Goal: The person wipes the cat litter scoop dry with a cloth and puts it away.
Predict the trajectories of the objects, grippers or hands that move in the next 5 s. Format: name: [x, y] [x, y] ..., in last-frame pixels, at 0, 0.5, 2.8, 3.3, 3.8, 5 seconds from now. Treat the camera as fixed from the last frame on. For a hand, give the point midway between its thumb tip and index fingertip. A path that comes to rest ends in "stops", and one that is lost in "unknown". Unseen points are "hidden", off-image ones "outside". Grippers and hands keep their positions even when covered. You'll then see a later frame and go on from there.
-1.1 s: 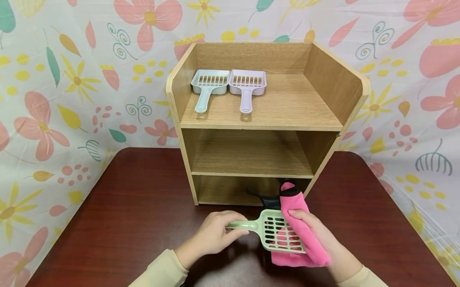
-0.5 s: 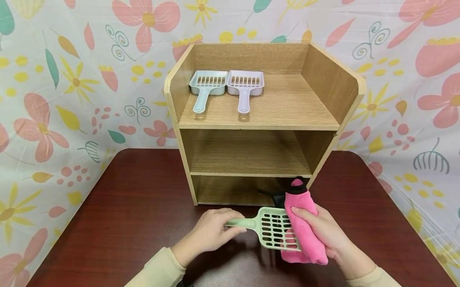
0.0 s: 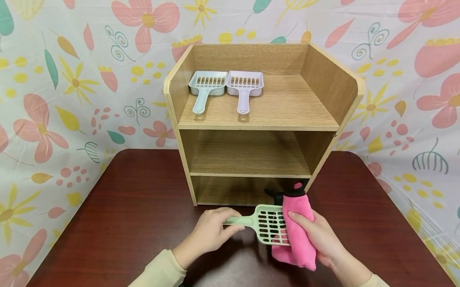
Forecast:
green cat litter scoop: [264, 224] [263, 222] [275, 196] [283, 160] [275, 121] [286, 103]
pink cloth with black trim: [298, 230] [297, 236] hidden [326, 235] stops
left hand: [250, 224] [251, 225] [244, 203] [242, 173] [248, 142] [298, 133]

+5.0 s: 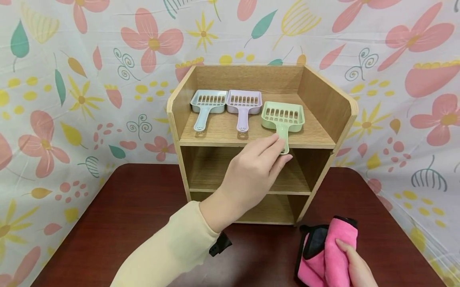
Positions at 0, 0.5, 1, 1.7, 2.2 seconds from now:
green cat litter scoop: [282, 120] [282, 114] [282, 109] stops
left hand: [295, 148] [306, 139] [305, 128] [303, 128] [269, 165]

